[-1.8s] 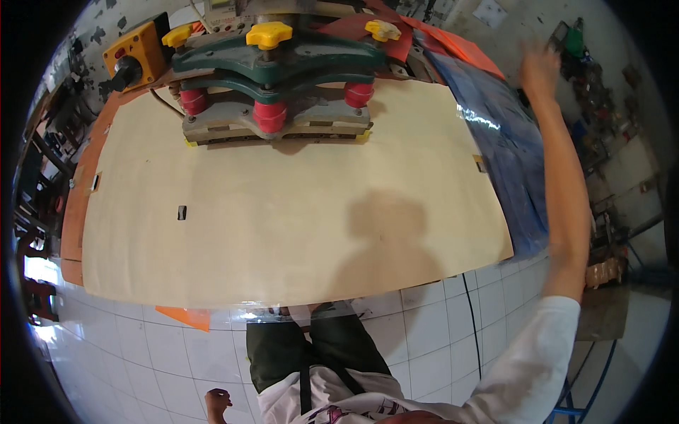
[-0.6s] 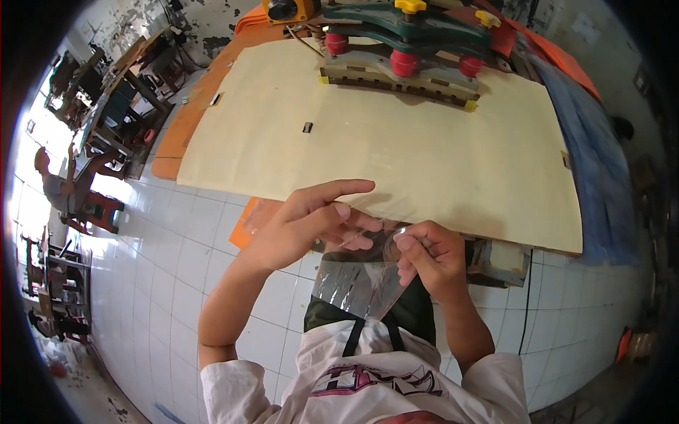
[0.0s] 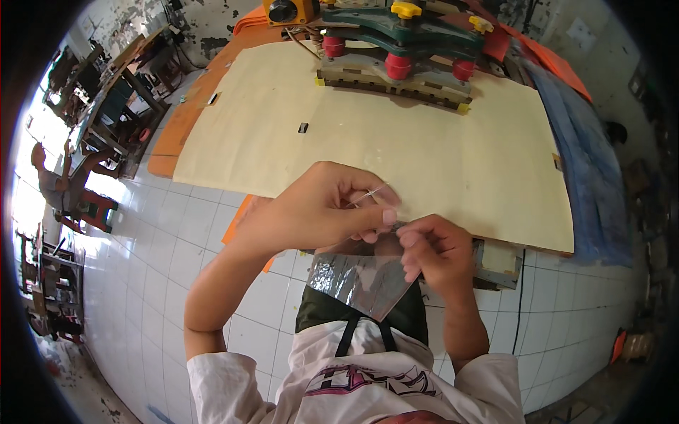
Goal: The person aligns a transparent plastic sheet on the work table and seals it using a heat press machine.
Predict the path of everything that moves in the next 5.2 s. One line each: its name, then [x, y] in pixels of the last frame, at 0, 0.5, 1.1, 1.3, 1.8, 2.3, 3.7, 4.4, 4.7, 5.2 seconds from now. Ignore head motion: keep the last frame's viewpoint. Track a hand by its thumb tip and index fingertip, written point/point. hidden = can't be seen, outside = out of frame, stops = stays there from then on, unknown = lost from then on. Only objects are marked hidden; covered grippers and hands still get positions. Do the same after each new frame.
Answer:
transparent plastic sheet: [359, 270] [320, 261] [337, 212] [356, 188] [372, 137] [372, 130] [373, 130] [391, 125] [390, 130] [382, 125]
left hand: [384, 206]/[390, 199] [186, 59]/[198, 61] [131, 113]/[139, 112] [140, 111]/[149, 111] [195, 103]/[189, 114] [255, 97]/[243, 96] [264, 93]/[239, 92] stops
right hand: [408, 233]/[404, 234] [425, 318]/[425, 310] [537, 307]/[543, 302] [573, 272]/[579, 256] [562, 156]/[565, 154] [559, 158]/[562, 151] [573, 166]/[578, 163] [566, 161]/[574, 160] [560, 122]/[564, 115] [399, 156]/[399, 125]

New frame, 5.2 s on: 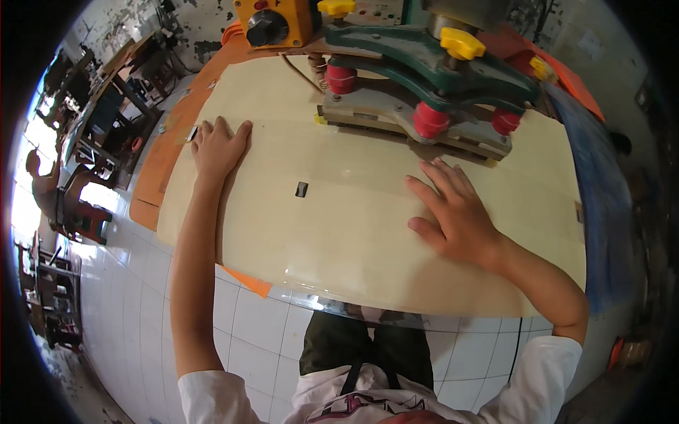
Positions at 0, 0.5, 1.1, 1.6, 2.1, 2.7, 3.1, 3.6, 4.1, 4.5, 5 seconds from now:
transparent plastic sheet: [390, 174] [377, 176] [380, 171] [379, 173] [379, 170] [373, 173] [371, 169] [378, 170] [398, 171] [401, 168] [405, 171]
left hand: [245, 126]/[219, 125] [246, 127]/[218, 125] [247, 128]/[221, 126] [243, 125]/[220, 118] [321, 206]/[330, 153] unknown
right hand: [413, 222]/[413, 182] [412, 224]/[411, 183] [413, 224]/[413, 181] [410, 224]/[411, 180] [412, 232]/[407, 184] [412, 236]/[407, 186] [413, 234]/[408, 184] [415, 234]/[412, 185] [412, 227]/[417, 182] [420, 221]/[425, 180] [571, 220]/[587, 214]

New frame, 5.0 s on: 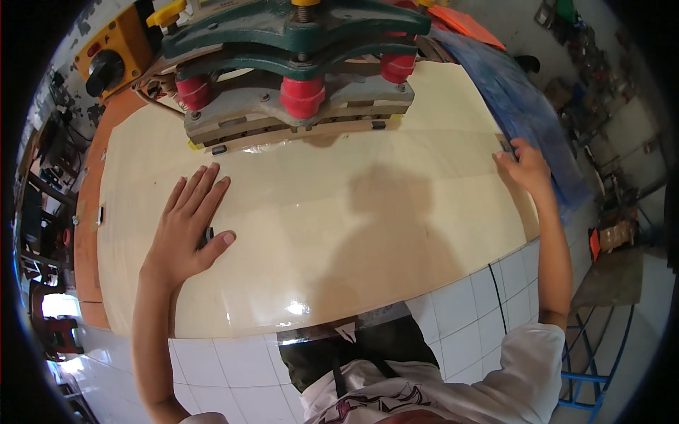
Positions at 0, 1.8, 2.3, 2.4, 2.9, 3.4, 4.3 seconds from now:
transparent plastic sheet: [303, 173] [296, 172] [295, 173] [296, 173] [292, 177] [280, 180] [288, 180]
left hand: [231, 236]/[222, 181] [230, 237]/[220, 180] [230, 238]/[218, 182] [231, 239]/[219, 182] [231, 242]/[216, 187] [235, 242]/[222, 183] [274, 260]/[263, 228]
right hand: [498, 153]/[512, 141] [513, 137]/[515, 142] [393, 188]/[389, 157] [387, 198]/[380, 164] [387, 207]/[375, 167] [389, 202]/[379, 163] [385, 195]/[377, 161]

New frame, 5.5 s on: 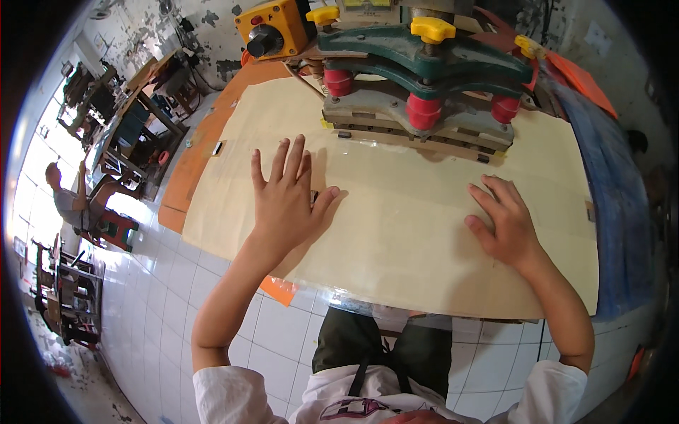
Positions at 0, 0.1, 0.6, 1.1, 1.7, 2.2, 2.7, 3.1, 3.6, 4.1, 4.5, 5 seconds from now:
transparent plastic sheet: [397, 175] [398, 175] [396, 176] [401, 176] [399, 175] [397, 175] [394, 175] [393, 175] [395, 176] [390, 175] [381, 181] [380, 179]
left hand: [333, 191]/[304, 158] [324, 186]/[294, 156] [299, 187]/[281, 161] [307, 176]/[294, 153] [347, 173]/[334, 148] [358, 179]/[324, 142] [259, 168]/[246, 162] [258, 167]/[246, 160] [302, 166]/[294, 144] [339, 180]/[332, 153] [345, 192]/[324, 152] [345, 191]/[325, 149]
right hand: [472, 220]/[475, 189] [471, 221]/[475, 190] [470, 221]/[474, 190] [470, 221]/[475, 190] [470, 221]/[474, 190] [470, 222]/[474, 190] [472, 221]/[476, 190] [473, 220]/[476, 188] [472, 221]/[477, 189] [475, 228]/[477, 191] stops

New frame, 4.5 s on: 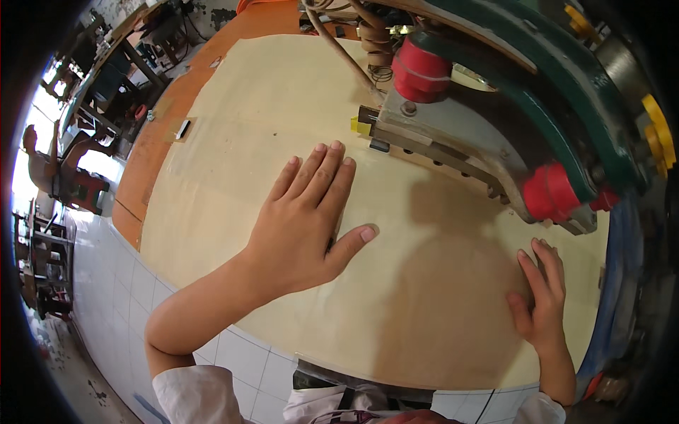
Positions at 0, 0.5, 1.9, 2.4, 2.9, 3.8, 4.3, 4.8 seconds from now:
transparent plastic sheet: [416, 217] [415, 214] [453, 226] [453, 227] [456, 226] [456, 224] [452, 223] [446, 221]
left hand: [369, 232]/[342, 161] [368, 229]/[343, 156] [347, 216]/[337, 149] [349, 219]/[336, 153] [351, 220]/[339, 152] stops

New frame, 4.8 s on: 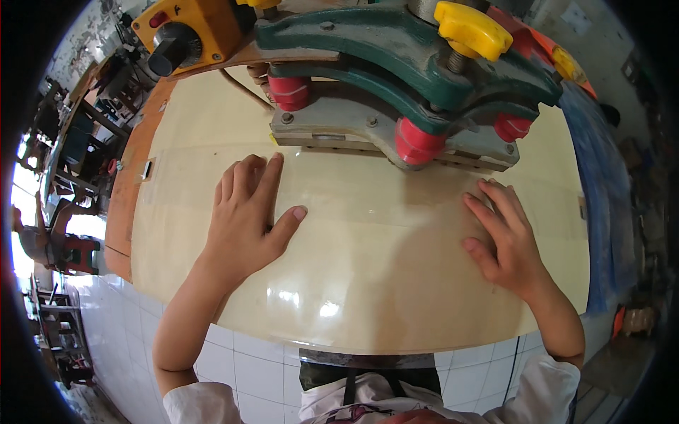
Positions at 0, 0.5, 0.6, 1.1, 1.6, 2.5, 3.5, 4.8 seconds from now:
right hand: [467, 243]/[470, 201] [468, 244]/[466, 202] [469, 244]/[463, 206] [470, 244]/[461, 204] [472, 244]/[464, 205] [410, 266]/[409, 214] [521, 204]/[528, 171] [528, 193]/[532, 195]

